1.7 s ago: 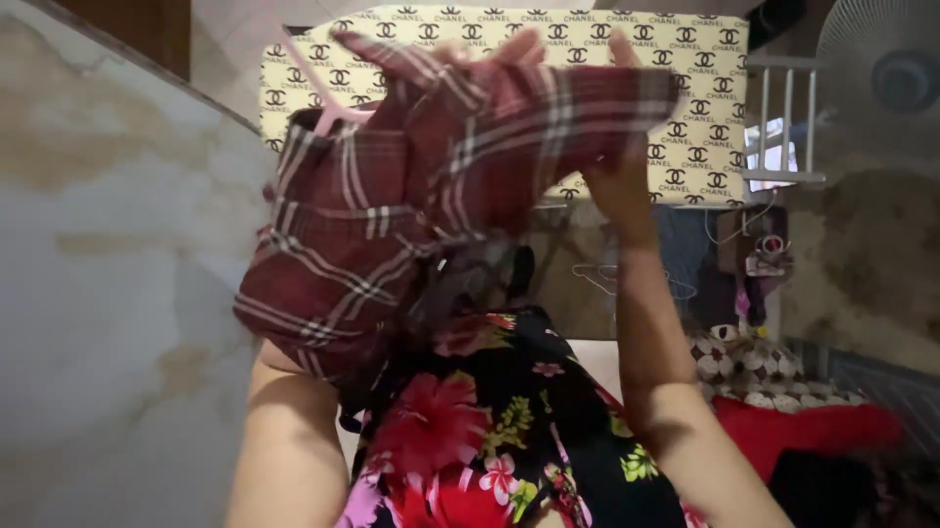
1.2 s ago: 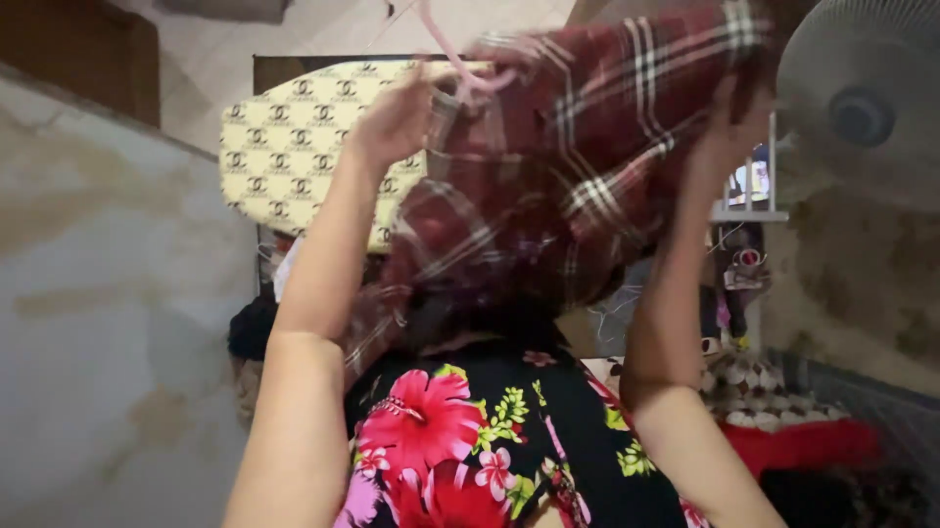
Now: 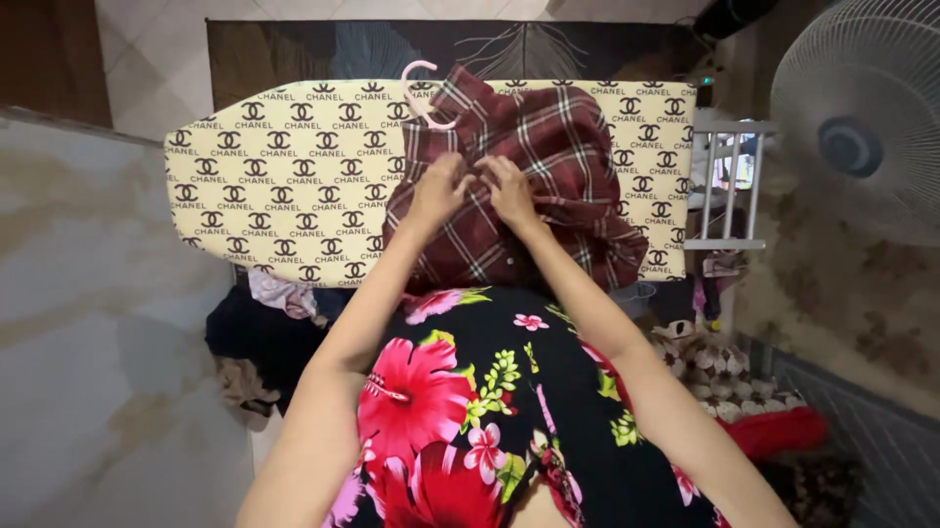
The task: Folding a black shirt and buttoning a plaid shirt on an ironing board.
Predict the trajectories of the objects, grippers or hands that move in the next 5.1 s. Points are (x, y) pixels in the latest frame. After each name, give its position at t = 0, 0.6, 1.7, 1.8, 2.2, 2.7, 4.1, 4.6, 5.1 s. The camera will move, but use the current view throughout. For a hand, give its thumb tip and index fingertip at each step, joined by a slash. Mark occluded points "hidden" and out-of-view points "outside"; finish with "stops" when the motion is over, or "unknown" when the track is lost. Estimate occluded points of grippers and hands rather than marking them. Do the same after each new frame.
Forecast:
left hand: (462, 177)/(460, 168) (476, 184)/(470, 180) (470, 183)/(460, 175) (471, 183)/(464, 175) (473, 182)/(471, 176) (473, 181)/(470, 175) (489, 187)/(483, 178) (485, 179)/(483, 177) (475, 184)/(472, 180)
right hand: (485, 177)/(481, 165) (478, 190)/(485, 169) (475, 191)/(483, 175) (483, 185)/(485, 174) (479, 179)/(486, 174) (482, 173)/(485, 173) (496, 169)/(497, 170) (490, 180)/(496, 180) (479, 183)/(482, 179)

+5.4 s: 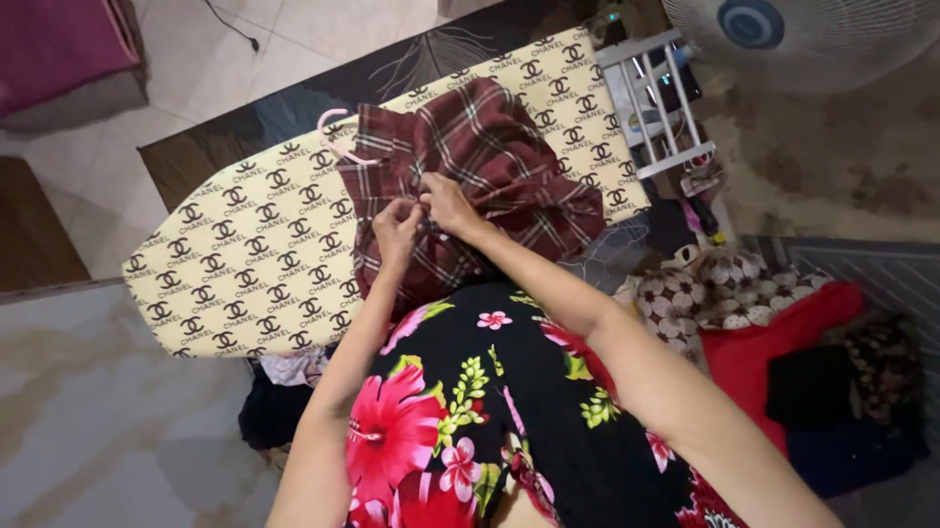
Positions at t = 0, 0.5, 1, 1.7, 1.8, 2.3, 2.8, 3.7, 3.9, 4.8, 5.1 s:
maroon plaid shirt: (464, 188) (468, 189) (471, 187) (478, 204) (482, 205) (465, 215) (469, 203) (443, 200) (433, 196) (475, 254) (449, 262)
pink plastic hanger: (351, 155) (351, 155) (351, 155) (351, 155) (351, 155) (437, 228) (528, 246) (700, 302) (697, 289) (643, 325) hidden
left hand: (416, 205)/(416, 205) (424, 208)/(423, 208) (422, 210)/(422, 208) (405, 225)/(406, 224) (393, 230)/(394, 229) (272, 261)/(271, 261) (363, 268)/(327, 259) (337, 283)/(291, 283) (312, 278)/(290, 274) (369, 272)/(338, 253) (321, 262)/(325, 246)
right hand: (421, 197)/(425, 188) (427, 200)/(436, 196) (428, 203)/(435, 198) (508, 121)/(507, 113) (548, 84)/(549, 78) (458, 275)/(448, 264) (546, 227)/(541, 225) (700, 289)/(702, 293) (726, 285)/(736, 287) (408, 227)/(397, 211) (454, 180)/(443, 183)

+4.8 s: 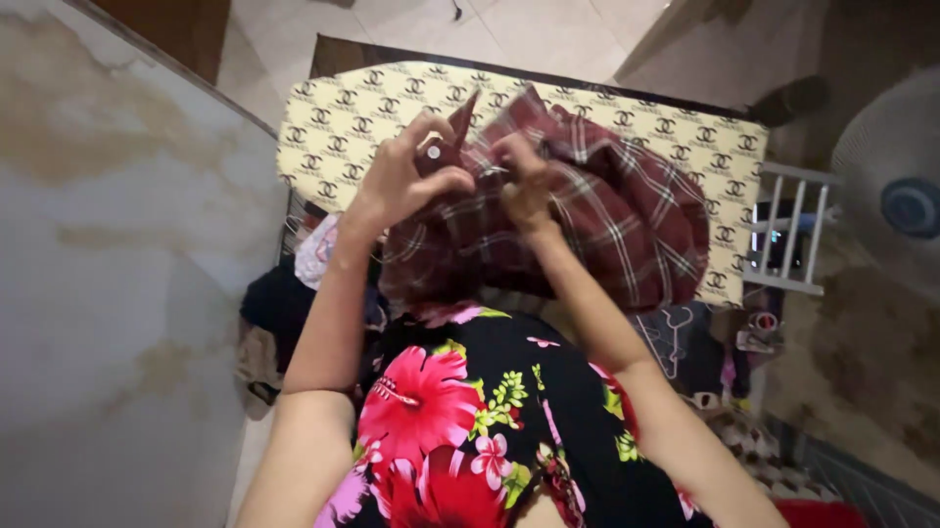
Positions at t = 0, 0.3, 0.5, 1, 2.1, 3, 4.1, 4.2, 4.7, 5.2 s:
maroon plaid shirt: (546, 213) (527, 200) (534, 169) (536, 203) (502, 215) (519, 216) (524, 213) (525, 210) (519, 209) (504, 199)
left hand: (458, 168)/(442, 138) (411, 152)/(423, 140) (450, 128)/(460, 104) (452, 133)/(466, 122) (396, 161)/(368, 129) (428, 169)/(412, 168) (421, 156)/(449, 155) (426, 162)/(453, 165) (387, 151)/(417, 150) (376, 155)/(392, 153)
right hand: (498, 165)/(499, 143) (588, 114)/(582, 108) (656, 68)/(651, 57) (459, 219)/(454, 209) (486, 194)/(487, 191) (533, 188)/(518, 173) (464, 205)/(444, 187) (459, 203)/(442, 179) (468, 219)/(455, 211) (663, 102)/(669, 97)

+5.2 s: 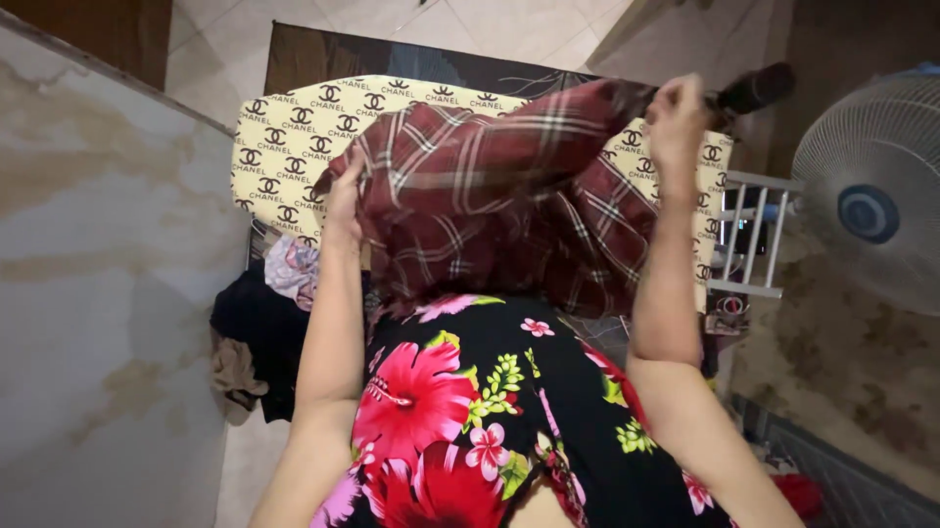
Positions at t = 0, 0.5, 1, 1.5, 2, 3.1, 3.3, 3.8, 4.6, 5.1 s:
maroon plaid shirt: (492, 198) (501, 213) (490, 209) (483, 213) (479, 213) (476, 206) (479, 204) (477, 208) (493, 217) (487, 218)
left hand: (358, 151)/(375, 148) (360, 188)/(319, 189) (470, 174)/(483, 156) (482, 166)/(482, 143) (487, 186)/(492, 176) (410, 182)/(404, 154) (406, 176)/(397, 148) (400, 173)/(393, 150) (457, 173)/(452, 144) (582, 204)/(573, 193)
right hand: (653, 103)/(660, 98) (553, 168)/(562, 154) (518, 175)/(526, 146) (495, 208)/(493, 194) (496, 202)/(492, 185) (505, 205)/(491, 187) (501, 224)/(485, 201) (510, 255)/(485, 227) (563, 221)/(569, 218) (592, 213)/(598, 203)

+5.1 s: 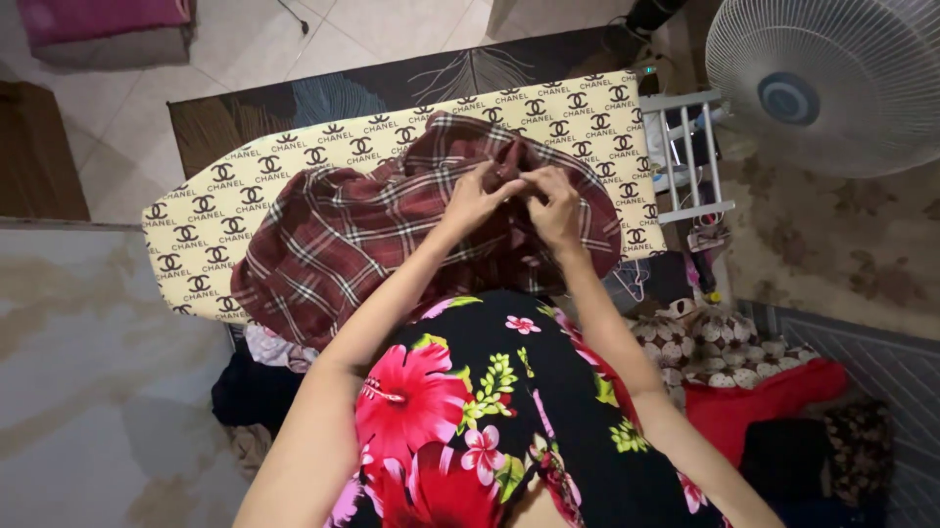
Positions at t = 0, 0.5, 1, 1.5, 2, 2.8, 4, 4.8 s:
maroon plaid shirt: (426, 227) (420, 238) (402, 244) (387, 256) (393, 252) (412, 237) (415, 253) (457, 249)
left hand: (513, 182)/(503, 173) (458, 180)/(459, 175) (361, 193)/(380, 205) (309, 226)/(313, 208) (372, 267)/(323, 201) (333, 303)/(347, 295) (359, 234)/(333, 191) (410, 263)/(396, 246)
right hand: (525, 188)/(527, 177) (474, 205)/(477, 179) (405, 228)/(387, 205) (352, 231)/(353, 219) (366, 241)/(355, 226) (338, 264)/(334, 254) (478, 170)/(480, 170) (546, 139)/(548, 135)

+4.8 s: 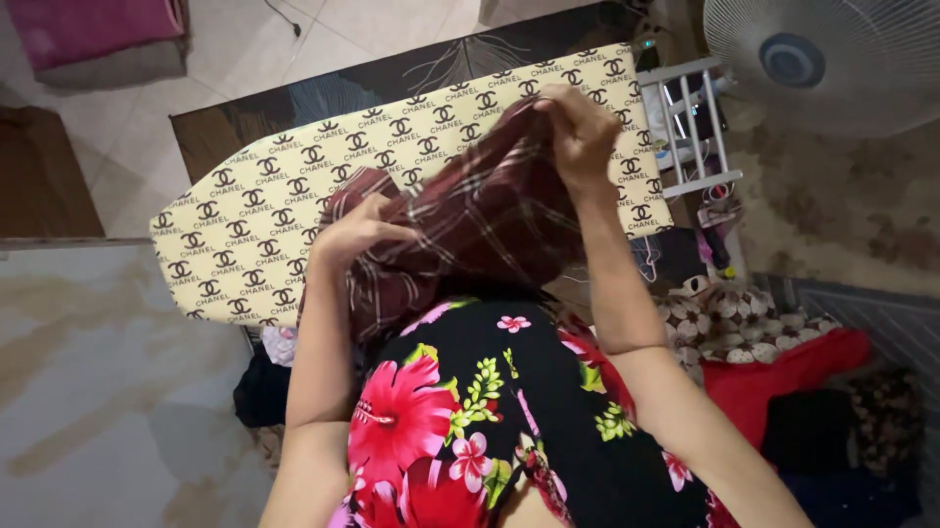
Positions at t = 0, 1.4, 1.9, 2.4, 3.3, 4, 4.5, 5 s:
maroon plaid shirt: (455, 220) (393, 207) (399, 215) (422, 192) (391, 212) (402, 218) (406, 221) (394, 213)
left hand: (411, 239)/(397, 223) (251, 198)/(254, 152) (300, 174)/(296, 159) (306, 182)/(294, 178) (415, 180)/(395, 156) (432, 166)/(418, 165) (427, 188)/(427, 182) (420, 203)/(417, 198)
right hand: (536, 97)/(539, 93) (448, 187)/(436, 163) (461, 217)/(449, 196) (562, 48)/(563, 43) (433, 184)/(431, 171) (501, 186)/(501, 176) (467, 175)/(456, 156) (456, 157)/(457, 141)

